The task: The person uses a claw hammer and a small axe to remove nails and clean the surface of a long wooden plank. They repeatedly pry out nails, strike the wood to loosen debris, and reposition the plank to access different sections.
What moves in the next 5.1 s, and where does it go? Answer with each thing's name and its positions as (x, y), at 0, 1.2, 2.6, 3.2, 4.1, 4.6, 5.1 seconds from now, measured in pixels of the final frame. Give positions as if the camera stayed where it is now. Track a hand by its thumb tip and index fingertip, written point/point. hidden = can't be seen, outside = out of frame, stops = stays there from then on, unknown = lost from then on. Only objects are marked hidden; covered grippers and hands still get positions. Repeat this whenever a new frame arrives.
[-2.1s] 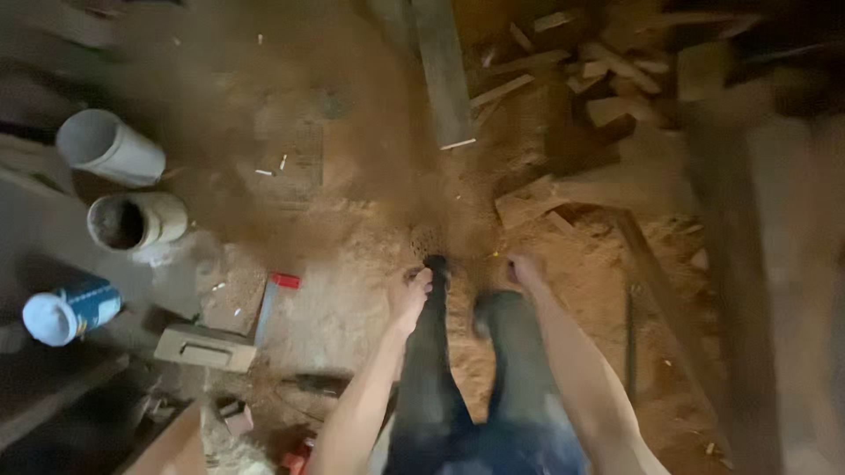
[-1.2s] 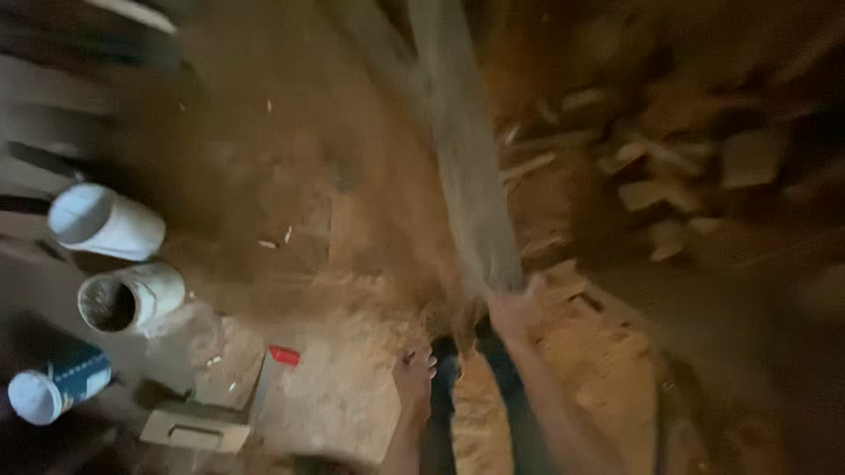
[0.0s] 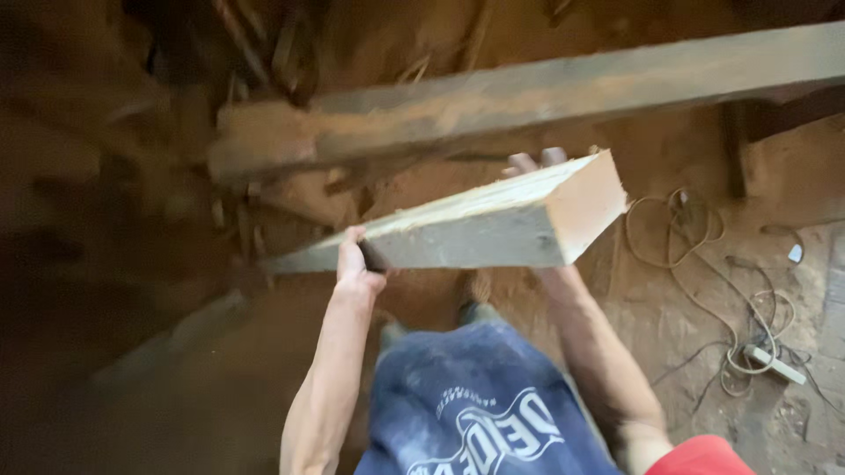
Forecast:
long weathered wooden plank: (456, 227) (512, 19) (650, 72) (670, 66) (663, 81) (673, 66) (684, 66)
left hand: (361, 224)/(369, 229) (512, 122)/(501, 117) (675, 59)/(683, 7) (687, 68)/(661, 19) (686, 99)/(706, 36) (716, 60)/(685, 40) (701, 76)/(708, 29)
right hand: (533, 186)/(532, 171) (613, 14)/outside (667, 64)/(676, 28) (725, 61)/(744, 6) (732, 88)/(722, 29) (758, 35)/(745, 31) (759, 33)/(760, 19)

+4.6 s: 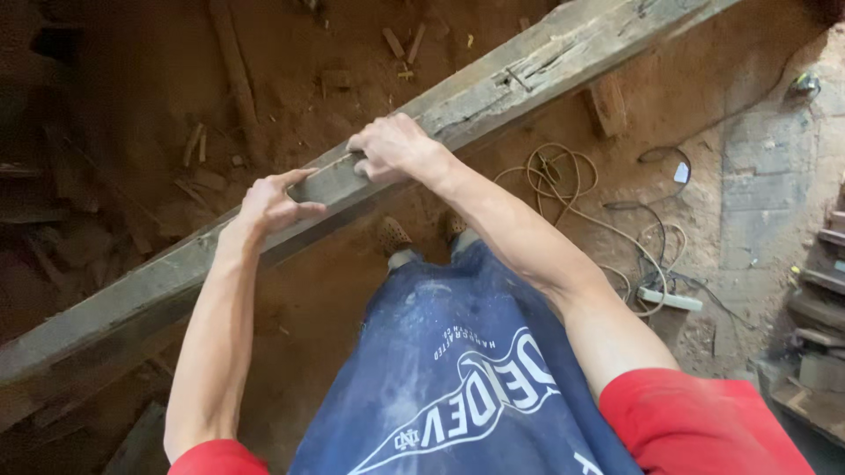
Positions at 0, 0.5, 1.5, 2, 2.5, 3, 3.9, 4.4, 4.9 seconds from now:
long weathered wooden plank: (341, 185) (349, 184) (423, 169) (381, 190) (381, 190) (381, 190) (381, 190) (381, 190) (367, 195)
long-handled metal pincers: hidden hidden hidden outside (797, 1) (670, 58) (609, 106) (658, 45) (598, 78)
left hand: (329, 223)/(317, 178) (345, 220)/(321, 173) (473, 194)/(482, 175) (652, 144)/(652, 122) (623, 147)/(606, 131) (707, 70)/(629, 30) (533, 120)/(529, 102) (563, 167)/(546, 134) (459, 167)/(439, 135)
right hand: (363, 179)/(361, 161) (369, 169)/(372, 141) (485, 173)/(489, 164) (803, 16)/outside unknown

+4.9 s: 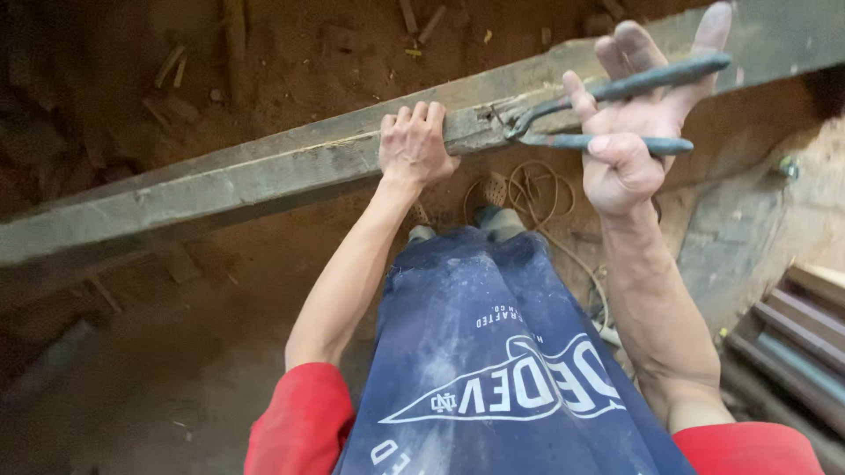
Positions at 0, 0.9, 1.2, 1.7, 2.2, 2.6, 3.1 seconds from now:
long-handled metal pincers: (614, 115) (533, 108) (587, 93) (602, 50) (627, 58) (550, 77) (578, 63)
left hand: (448, 158)/(435, 118) (441, 161)/(435, 114) (439, 157)/(433, 120) (444, 147)/(434, 114) (441, 153)/(437, 122) (440, 154)/(436, 121) (431, 154)/(432, 123)
right hand: (598, 143)/(713, 40) (524, 120)/(553, 64) (592, 87)/(619, 45) (599, 20)/outside (661, 28)/outside (545, 103)/(551, 47) (573, 58)/outside

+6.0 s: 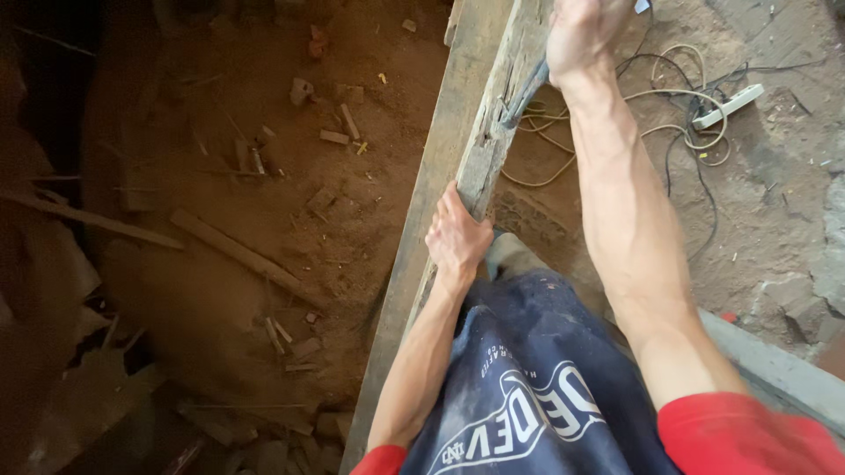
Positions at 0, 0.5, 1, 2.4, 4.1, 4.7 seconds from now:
long-handled metal pincers: hidden hidden (566, 72) hidden (528, 63) (585, 86)
bent rusty nail: (507, 115) (507, 115) (507, 115) (507, 115) (511, 102) (506, 86)

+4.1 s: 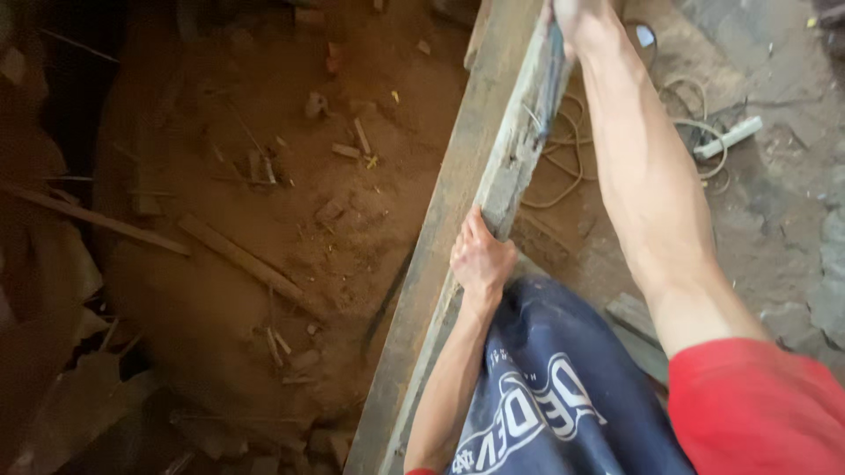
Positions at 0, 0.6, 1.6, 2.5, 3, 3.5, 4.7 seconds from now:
long weathered wooden plank: (502, 195) (503, 187) (499, 188) (499, 205) (475, 267) (475, 267) (480, 246)
long-handled metal pincers: (552, 79) (617, 105) (644, 72) (624, 53) (518, 134) (578, 189) (528, 224)
bent rusty nail: (532, 116) (538, 101) (546, 102) (456, 149) (414, 171) (389, 202) hidden
left hand: (497, 232)/(475, 200) (503, 227)/(476, 194) (504, 227)/(474, 196) (511, 241)/(472, 205) (423, 188)/(431, 177) (431, 203)/(378, 195) (493, 274)/(461, 227)
right hand: outside (613, 93)/(627, 50) (661, 55)/(663, 32) outside/(697, 9) (535, 105)/(516, 89) (584, 235)/(584, 131) (518, 223)/(509, 205)

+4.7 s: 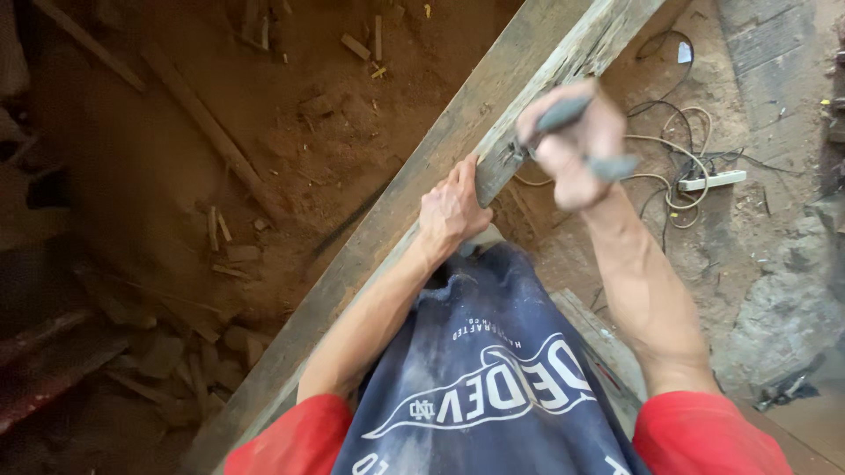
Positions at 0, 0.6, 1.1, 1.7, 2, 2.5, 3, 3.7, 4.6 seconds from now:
long weathered wooden plank: (491, 165) (499, 159) (481, 154) (512, 160) (504, 164) (498, 163) (498, 161) (502, 164) (585, 118)
long-handled metal pincers: (568, 136) (637, 81) (681, 115) (659, 150) (634, 179) (635, 174) (628, 180) (649, 150) (783, 33)
left hand: (483, 211)/(469, 152) (487, 208)/(470, 151) (453, 192)/(435, 135) (487, 208)/(472, 152) (485, 207)/(472, 152) (496, 205)/(472, 152) (495, 204)/(473, 151) (483, 210)/(473, 150) (540, 167)/(523, 113)
right hand: (558, 131)/(555, 110) (691, 57)/outside (735, 116)/(748, 66) (658, 176)/(728, 106) (618, 207)/(693, 124) (649, 163)/(645, 152) (602, 218)/(660, 138) (666, 152)/(670, 133) outside

